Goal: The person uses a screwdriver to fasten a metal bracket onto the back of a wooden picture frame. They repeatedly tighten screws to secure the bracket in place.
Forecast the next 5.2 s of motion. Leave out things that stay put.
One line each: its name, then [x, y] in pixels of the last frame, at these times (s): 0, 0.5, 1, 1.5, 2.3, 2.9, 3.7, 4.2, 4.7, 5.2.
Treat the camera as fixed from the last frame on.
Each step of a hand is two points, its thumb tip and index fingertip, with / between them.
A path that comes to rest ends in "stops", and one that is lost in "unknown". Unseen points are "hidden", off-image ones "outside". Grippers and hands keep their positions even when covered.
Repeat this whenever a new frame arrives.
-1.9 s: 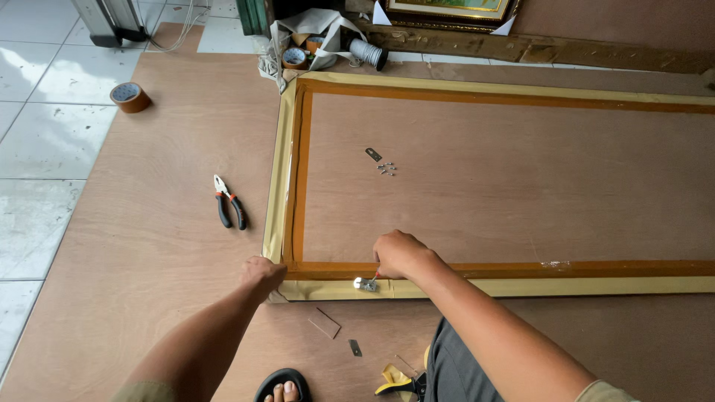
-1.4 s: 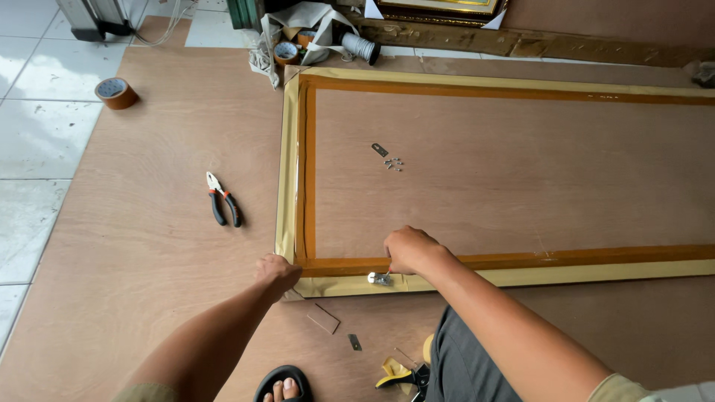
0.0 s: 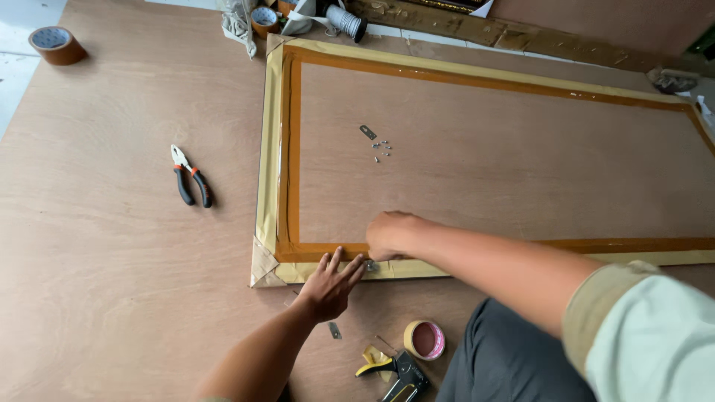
screwdriver with red and clear handle: [372, 256] [375, 255] [378, 253] [380, 252] [385, 256] [382, 256] [380, 256] [387, 253] [386, 258] [378, 253]
left hand: [339, 301]/[363, 266] [340, 307]/[362, 267] [338, 307]/[362, 270] [342, 303]/[368, 273] [360, 271]/[362, 264] stops
right hand: [379, 252]/[380, 250] [377, 250]/[380, 246] [382, 244]/[389, 246] [385, 244]/[387, 256] [386, 253]/[402, 259] [383, 252]/[395, 254] [392, 247]/[392, 252] [392, 262]/[395, 244] [392, 257]/[396, 263] [383, 252]/[383, 256]

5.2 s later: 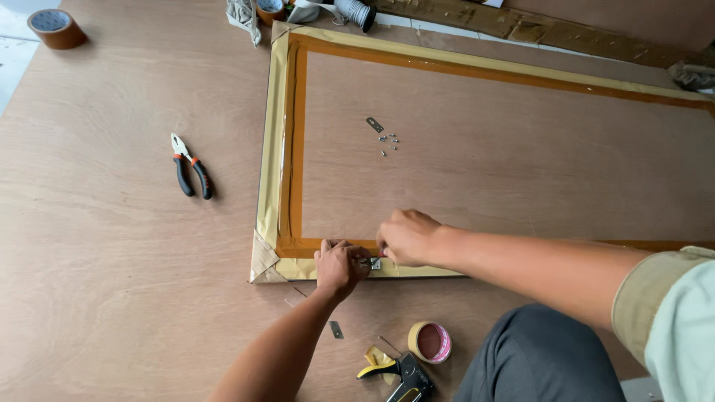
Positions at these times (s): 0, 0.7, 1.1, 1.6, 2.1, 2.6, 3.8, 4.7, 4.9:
left hand: [364, 267]/[369, 260] [365, 265]/[371, 261] [367, 270]/[369, 263] [364, 268]/[367, 262] [362, 302]/[352, 279] [360, 313]/[366, 275] [361, 311]/[373, 278] stops
right hand: [386, 251]/[387, 256] [397, 247]/[394, 255] [399, 251]/[373, 241] [379, 243]/[390, 248] [401, 256]/[387, 254] [393, 251]/[393, 256] [391, 248]/[384, 252] [390, 259]/[395, 263] [388, 251]/[387, 252]

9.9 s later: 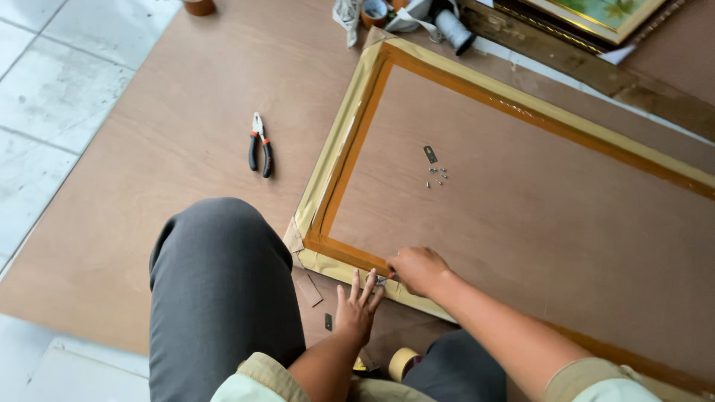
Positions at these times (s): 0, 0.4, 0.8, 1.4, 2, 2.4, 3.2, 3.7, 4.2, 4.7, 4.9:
screwdriver with red and clear handle: [391, 276] [388, 274] [390, 277] [385, 299] [386, 279] [387, 282] [398, 280] [391, 279] stops
left hand: [369, 328]/[383, 286] [360, 309]/[352, 304] [364, 280]/[355, 296] [362, 277]/[349, 290] [368, 279]/[351, 289] [370, 279]/[352, 290] [370, 277]/[360, 292] [367, 275]/[359, 290] [383, 289]/[363, 295] stops
right hand: [399, 274]/[398, 275] [398, 275]/[398, 275] [404, 266]/[403, 268] [402, 316]/[400, 309] [392, 280]/[398, 281] [406, 279]/[399, 279] [414, 281]/[407, 269] [403, 277]/[398, 262] [403, 272]/[389, 278] [414, 286]/[400, 273] [406, 275]/[391, 282]

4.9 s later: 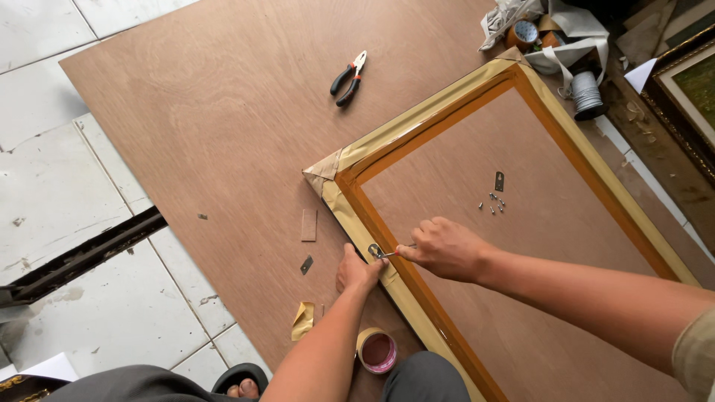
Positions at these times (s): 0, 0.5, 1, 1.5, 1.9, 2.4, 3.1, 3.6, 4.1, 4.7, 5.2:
right hand: [423, 250]/[402, 251] [404, 255]/[408, 257] [415, 265]/[408, 268] [414, 264]/[421, 246] [412, 261]/[406, 259] [412, 253]/[416, 266] [408, 250]/[408, 256] [423, 254]/[402, 252] [409, 251]/[407, 246] [414, 256]/[402, 250] [419, 261]/[419, 241]

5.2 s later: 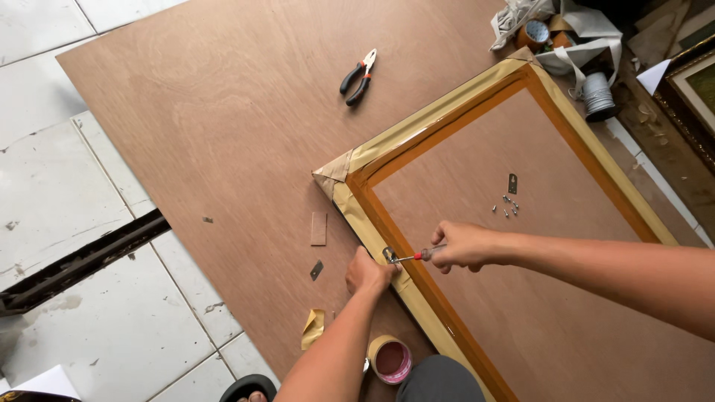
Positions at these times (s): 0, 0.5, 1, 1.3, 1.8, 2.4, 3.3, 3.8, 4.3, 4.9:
screwdriver with red and clear handle: [421, 256] [419, 257] [426, 272] [429, 289] [427, 306] [417, 300] [416, 302] [439, 280] [428, 270] [422, 270]
left hand: [398, 270]/[373, 261] [397, 270]/[373, 260] [401, 277]/[370, 261] [377, 308]/[377, 292] [380, 313]/[415, 294] [360, 307]/[400, 274] [361, 308]/[393, 275] [376, 314]/[402, 272] [376, 310]/[395, 273] [378, 311]/[395, 274]
right hand: [438, 267]/[436, 246] [430, 258]/[421, 253] [435, 275]/[435, 277] [431, 300]/[420, 296] [427, 314]/[418, 305] [417, 313]/[409, 303] [414, 313]/[406, 306] [451, 299]/[445, 286] [449, 277]/[436, 267] [442, 279]/[432, 270]

